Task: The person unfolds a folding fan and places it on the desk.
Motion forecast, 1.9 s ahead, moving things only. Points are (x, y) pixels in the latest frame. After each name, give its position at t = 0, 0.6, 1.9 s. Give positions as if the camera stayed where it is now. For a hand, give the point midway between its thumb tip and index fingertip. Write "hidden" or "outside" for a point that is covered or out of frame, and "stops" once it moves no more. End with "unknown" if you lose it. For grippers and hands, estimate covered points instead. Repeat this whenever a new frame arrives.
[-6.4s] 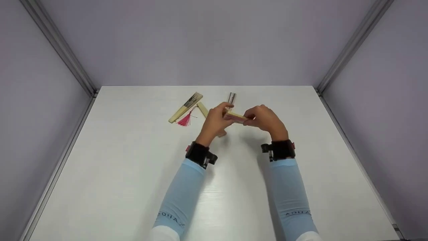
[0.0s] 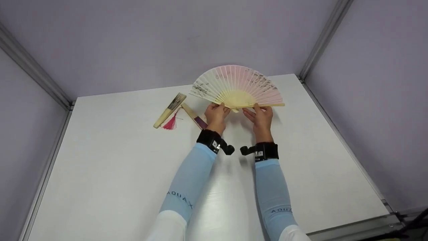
pink and white folding fan: (236, 87) (258, 95) (283, 100)
left hand: (224, 102) (243, 103) (222, 104)
right hand: (257, 102) (273, 108) (282, 106)

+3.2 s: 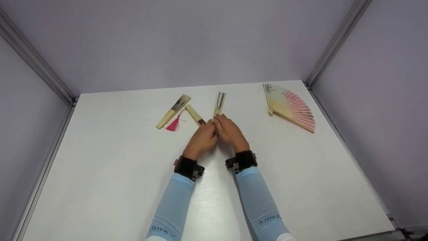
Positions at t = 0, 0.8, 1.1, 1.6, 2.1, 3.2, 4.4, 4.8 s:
white folding fan with red blossoms: (219, 110) (204, 117) (206, 123) (218, 134) (216, 134) (215, 115) (213, 105) (212, 104)
left hand: (219, 124) (206, 135) (212, 140) (212, 130) (215, 133) (215, 119) (213, 113) (211, 113)
right hand: (216, 117) (200, 130) (205, 134) (231, 120) (221, 137) (216, 119) (215, 112) (213, 112)

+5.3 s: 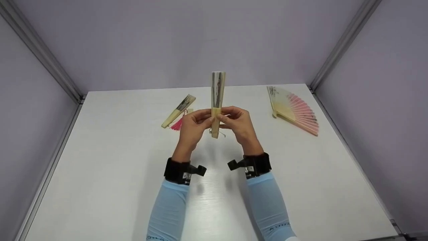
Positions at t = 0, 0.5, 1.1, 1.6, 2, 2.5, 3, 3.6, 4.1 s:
white folding fan with red blossoms: (217, 104) (216, 104) (215, 100) (215, 98) (213, 95) (212, 94) (211, 89) (208, 85) (205, 82)
left hand: (215, 113) (214, 113) (212, 112) (209, 111) (205, 110) (202, 109) (197, 106) (193, 105) (189, 105)
right hand: (217, 112) (218, 113) (218, 112) (221, 110) (224, 108) (225, 106) (228, 104) stops

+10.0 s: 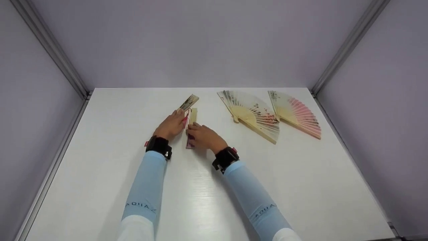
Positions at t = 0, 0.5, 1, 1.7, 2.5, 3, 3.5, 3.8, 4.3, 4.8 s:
purple folding fan with pink tassel: (192, 127) (196, 132) (197, 139) (207, 145) (210, 149) (210, 139) (216, 113) (214, 108) stops
bamboo folding fan with dark pattern: (184, 108) (152, 116) (141, 123) stops
left hand: (185, 116) (160, 121) (158, 126) (202, 142) (208, 146) (209, 131) (216, 118) (215, 116) stops
right hand: (189, 134) (192, 140) (195, 148) (209, 145) (213, 143) (212, 133) (219, 111) (218, 114) stops

